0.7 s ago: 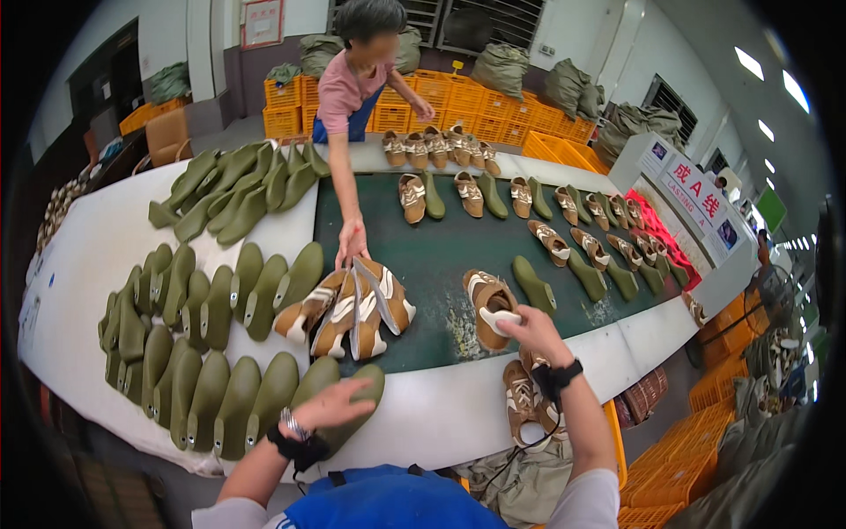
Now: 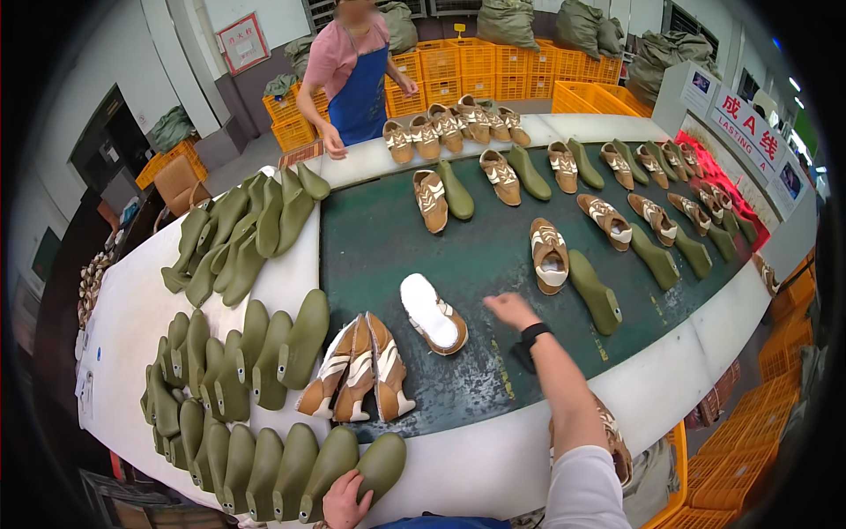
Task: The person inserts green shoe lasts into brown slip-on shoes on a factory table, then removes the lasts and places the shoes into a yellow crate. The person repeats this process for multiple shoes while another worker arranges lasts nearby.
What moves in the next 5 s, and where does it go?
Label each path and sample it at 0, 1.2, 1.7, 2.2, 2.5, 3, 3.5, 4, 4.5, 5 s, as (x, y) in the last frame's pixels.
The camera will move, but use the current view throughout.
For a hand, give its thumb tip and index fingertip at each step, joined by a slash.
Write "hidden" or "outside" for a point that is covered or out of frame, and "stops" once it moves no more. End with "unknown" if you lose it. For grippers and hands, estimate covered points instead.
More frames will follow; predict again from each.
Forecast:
green shoe last: (378, 469) (372, 467) (468, 373) (523, 308) (518, 299) (518, 328) (531, 341) stops
green shoe last: (330, 469) (330, 469) (330, 469) (330, 469) (330, 469) (330, 469) (330, 469) (330, 469) (330, 469) (333, 431)
bunch of brown shoes: (356, 370) (356, 370) (356, 370) (356, 370) (356, 370) (356, 370) (394, 379) (472, 464) (457, 468) (457, 468)
left hand: (370, 492)/(361, 477) (363, 499)/(349, 471) (442, 478)/(448, 436) (374, 473)/(380, 461) (374, 469)/(379, 456) (337, 441)/(331, 414) (383, 384)/(382, 379) (442, 504)/(460, 470) (313, 482)/(299, 460) (307, 484)/(290, 462)
right hand: (489, 301)/(497, 303) (415, 467)/(418, 467) (493, 363)/(459, 371) (514, 307)/(538, 299) (516, 329)/(531, 318) (495, 339)/(506, 330) (417, 378)/(420, 359) (507, 476)/(532, 450) (349, 515)/(339, 493) (332, 478)/(339, 471)

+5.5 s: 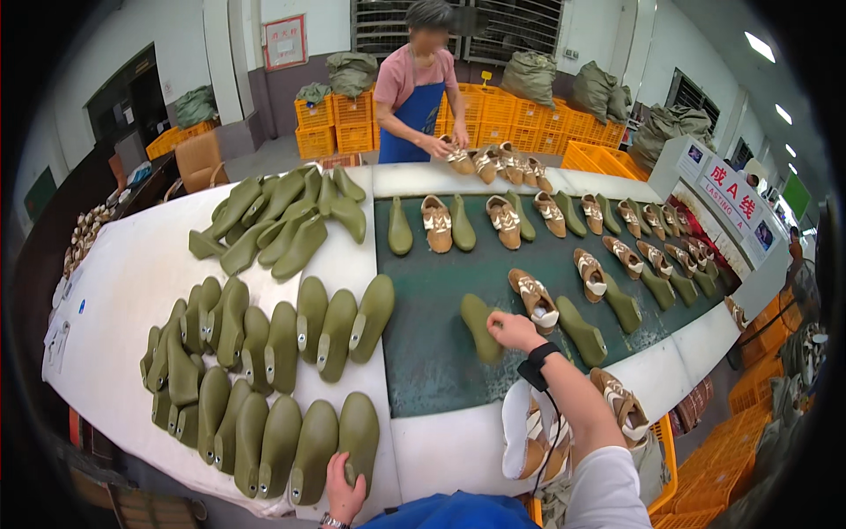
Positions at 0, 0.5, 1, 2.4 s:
green shoe last: (480, 328) (494, 317) (503, 314) (503, 314)
brown shoe with white stripes: (518, 430) (518, 430) (517, 439) (473, 298)
left hand: (361, 479)/(345, 456) (355, 478)/(340, 456) (355, 474)/(340, 448) (362, 461)/(352, 445)
right hand: (494, 328)/(491, 327) (506, 364)/(500, 349) (509, 481)/(524, 457) (468, 318)/(469, 315)

